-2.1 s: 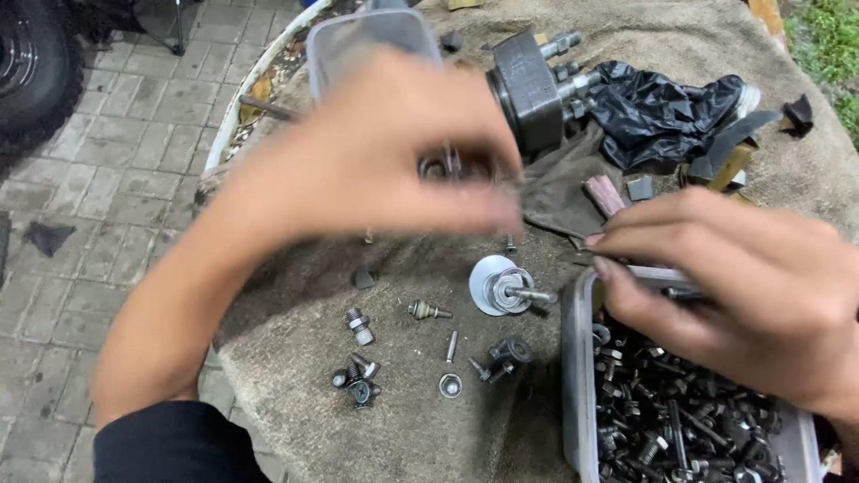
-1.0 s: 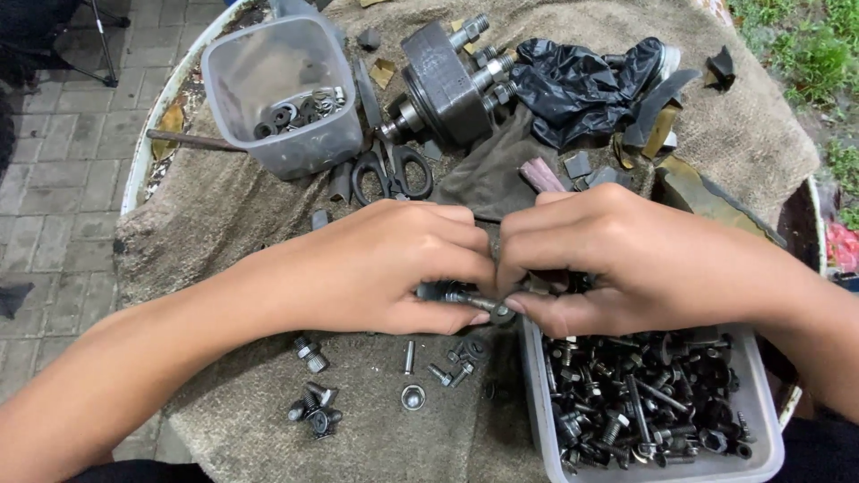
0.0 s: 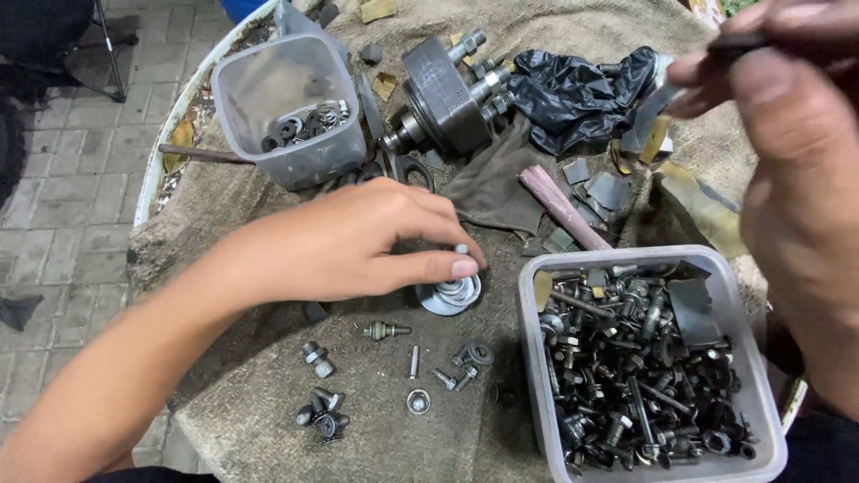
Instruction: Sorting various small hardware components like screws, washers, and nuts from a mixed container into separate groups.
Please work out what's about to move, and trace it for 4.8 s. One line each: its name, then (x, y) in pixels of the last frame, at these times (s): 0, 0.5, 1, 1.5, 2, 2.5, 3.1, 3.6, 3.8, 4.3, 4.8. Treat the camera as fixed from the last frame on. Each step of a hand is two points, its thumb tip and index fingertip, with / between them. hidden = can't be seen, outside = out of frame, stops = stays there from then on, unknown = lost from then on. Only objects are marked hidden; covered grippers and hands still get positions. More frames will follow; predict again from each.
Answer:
small clear plastic tub of washers: (289, 110) (289, 110) (363, 203) (390, 234) (390, 230) (398, 223) (393, 220) (380, 204) (373, 198) stops
long bolt stacked with washers: (452, 284) (451, 302) (451, 302) (451, 302) (451, 302) (451, 302) (451, 302) (451, 302) (451, 302) hidden hidden
left hand: (470, 274)/(480, 268) (402, 302)/(416, 283) (337, 149)/(384, 124) (371, 156)/(429, 155) (372, 135)/(437, 151) (374, 149)/(438, 151) (376, 150)/(434, 146) (364, 133)/(421, 142) (361, 127)/(391, 116) (443, 389)/(439, 351) (464, 329)/(448, 352)
right hand: (766, 62)/(773, 19) (326, 157)/(334, 146) (435, 239)/(406, 239) (462, 245)/(383, 217) (414, 200)/(412, 218) (496, 344)/(501, 324) (502, 355)/(538, 345) unknown

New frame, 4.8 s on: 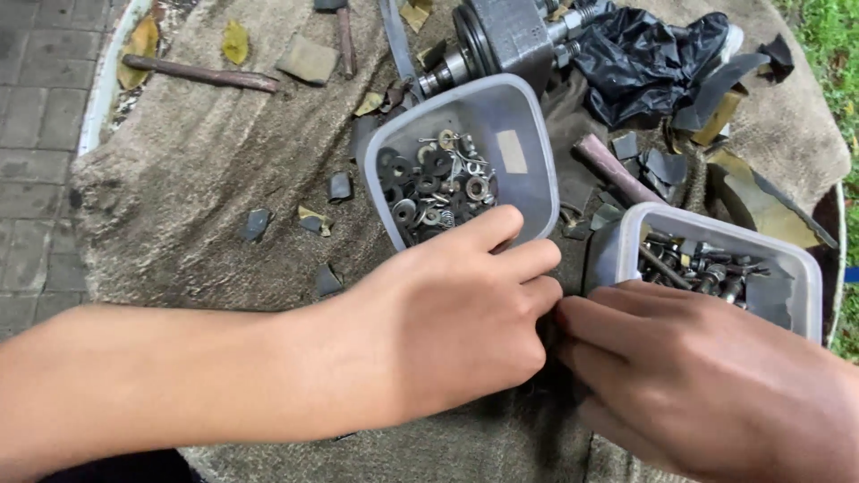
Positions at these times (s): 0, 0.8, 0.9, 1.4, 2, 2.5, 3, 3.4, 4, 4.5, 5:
long bolt stacked with washers: hidden (473, 304) (472, 303) (473, 306) (496, 301) (528, 277) (519, 281) (527, 280) (525, 274) (528, 266) (522, 285)
dark flat washer: hidden hidden hidden (441, 352) (523, 317) (532, 289) (540, 261) (546, 260) (532, 262) hidden hidden
grey steel washer: hidden hidden hidden hidden hidden (574, 231) (562, 240) (562, 238) (556, 240) (545, 259) (533, 277)
left hand: (512, 323)/(488, 346) (406, 346)/(390, 330) (406, 348)/(394, 330) (430, 347)/(411, 310) (402, 318)/(449, 341) (529, 295)/(526, 251) (512, 286)/(513, 243) (523, 279)/(507, 243) (546, 312)/(514, 240) (533, 299)/(478, 277) (523, 271)/(486, 267)
right hand: (576, 389)/(582, 367) (555, 334)/(548, 331) (547, 371)/(520, 342) (493, 372)/(471, 350) (548, 330)/(538, 316) (605, 296)/(580, 258) (577, 298)/(583, 276) (578, 288)/(585, 272) (596, 287)/(569, 258) (596, 278)/(578, 270) (573, 314)/(577, 296)

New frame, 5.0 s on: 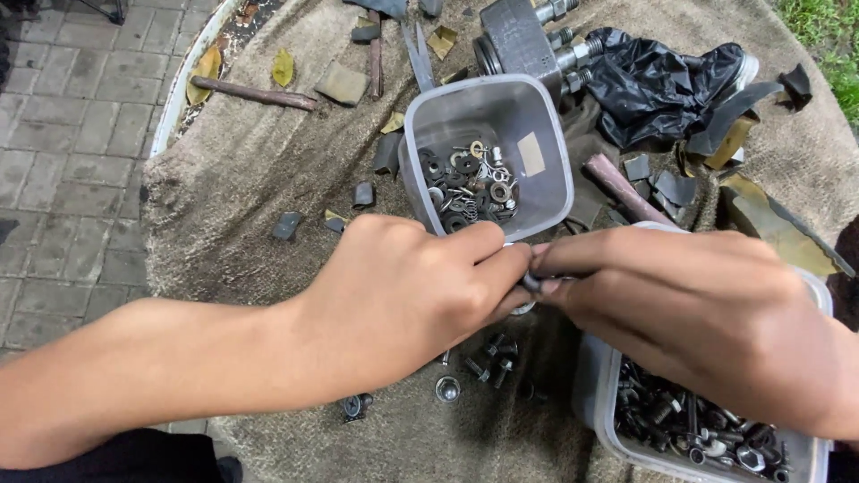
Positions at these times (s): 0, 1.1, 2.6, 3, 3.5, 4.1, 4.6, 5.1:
small clear plastic tub of washers: (486, 157) (486, 157) (486, 157) (473, 179) (462, 170) (456, 177) (455, 169) (431, 122)
long bolt stacked with washers: (519, 284) (515, 275) (522, 293) (522, 293) (522, 293) (522, 293) (522, 293) (539, 323)
grey steel washer: (533, 280) (546, 258) hidden hidden hidden hidden hidden hidden
left hand: (522, 273)/(488, 268) (521, 280)/(484, 273) (517, 286)/(487, 266) (448, 105)/(461, 107) (438, 74)/(441, 87) (428, 61)/(458, 32) (415, 52)/(443, 11) (529, 344)/(516, 294)
right hand: (564, 313)/(569, 296) (586, 289)/(577, 290) (555, 302)/(539, 253) (618, 236)/(600, 198) (506, 195)/(464, 177) (462, 177)/(462, 189) (443, 198)/(429, 175) (608, 339)/(590, 319)

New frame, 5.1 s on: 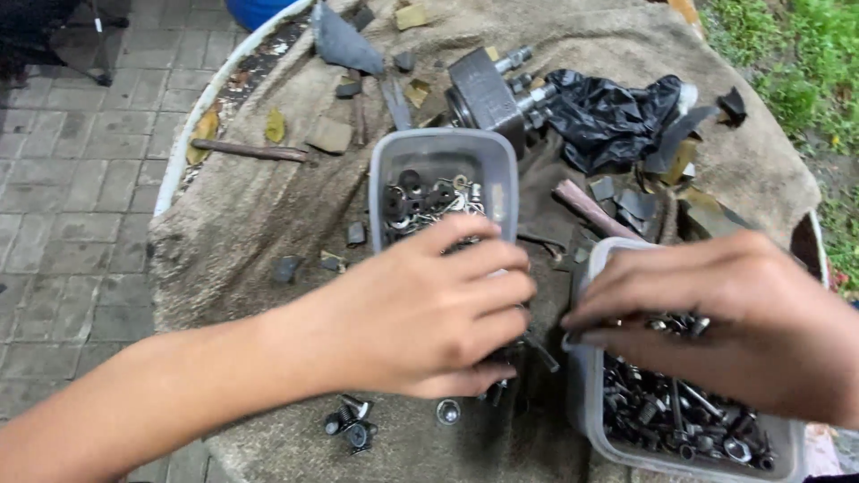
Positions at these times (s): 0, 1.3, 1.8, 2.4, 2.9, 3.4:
small clear plastic tub of washers: (443, 195) (443, 195) (443, 195) (443, 195) (443, 231) (435, 238)
long bolt stacked with washers: (523, 341) (511, 301) (510, 301) (501, 318) stops
small metal washer: (573, 341) (523, 287) (537, 292) hidden hidden hidden
left hand: (516, 361)/(500, 316) (521, 282)/(482, 280) (520, 282)/(486, 278) (527, 313)/(495, 318) (418, 132)/(439, 106) (416, 135)/(462, 159)
right hand: (584, 350)/(566, 333) (561, 319)/(543, 297) (561, 323)/(545, 297) (576, 243)/(568, 217) (482, 259)/(487, 236) (484, 251)/(487, 260)

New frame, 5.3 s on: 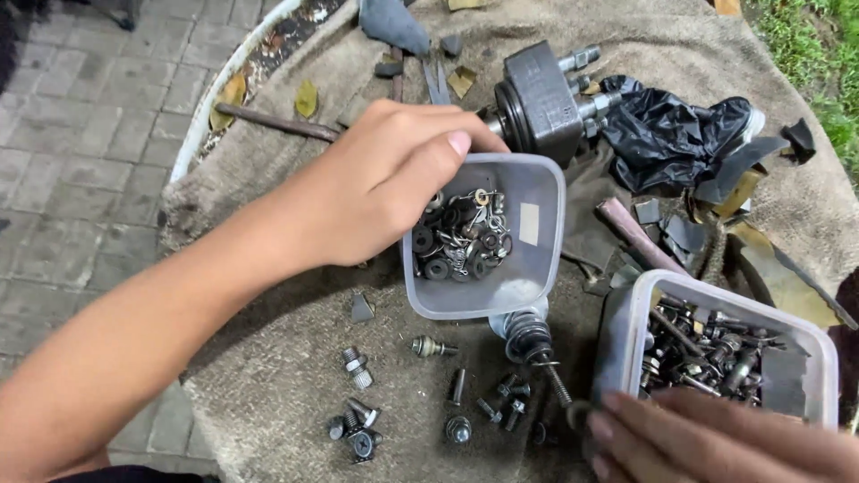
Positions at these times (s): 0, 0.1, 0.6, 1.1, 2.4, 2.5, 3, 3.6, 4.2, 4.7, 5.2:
small clear plastic tub of washers: (481, 235) (481, 234) (478, 237) (481, 237) (487, 249) (485, 251) (484, 253) (470, 247) (481, 256) (482, 261) (483, 253)
long bolt stacked with washers: (528, 337) (528, 337) (528, 337) (528, 337) (528, 355) (526, 355) (530, 362) stops
dark ring washer: (580, 415) (580, 416) (565, 405) (550, 383) hidden hidden hidden hidden hidden hidden hidden
left hand: (464, 136)/(505, 168) (460, 135)/(502, 175) (453, 145)/(492, 176) (463, 141)/(497, 175) (471, 154)/(511, 172) (473, 157)/(514, 173) (468, 160)/(509, 174) (457, 147)/(503, 173) (470, 162)/(512, 176) (469, 169)/(513, 179) (470, 156)/(504, 180)
right hand: (647, 473)/(611, 416) (682, 469)/(658, 386) (597, 409)/(627, 415) (571, 390)/(606, 397) (566, 364)/(555, 369) (562, 362)/(558, 369) (564, 381)/(523, 319) (483, 233)/(465, 240) (575, 338)/(581, 342) (576, 350)/(603, 351) (536, 286)/(555, 302)

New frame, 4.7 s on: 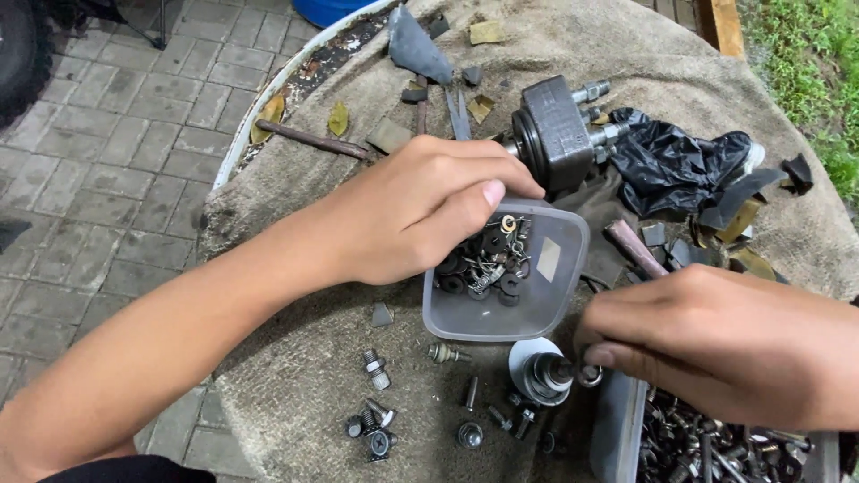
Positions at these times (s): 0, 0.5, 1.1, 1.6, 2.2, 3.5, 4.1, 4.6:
black flat washer: hidden hidden hidden hidden hidden hidden (565, 308) (599, 366)
right hand: (591, 359)/(616, 362) (552, 298)/(571, 313) (538, 281)/(521, 276) (621, 404)/(599, 365) (597, 392)/(596, 367) (483, 292)/(512, 280) (587, 342)/(581, 312) (619, 395)/(617, 383)

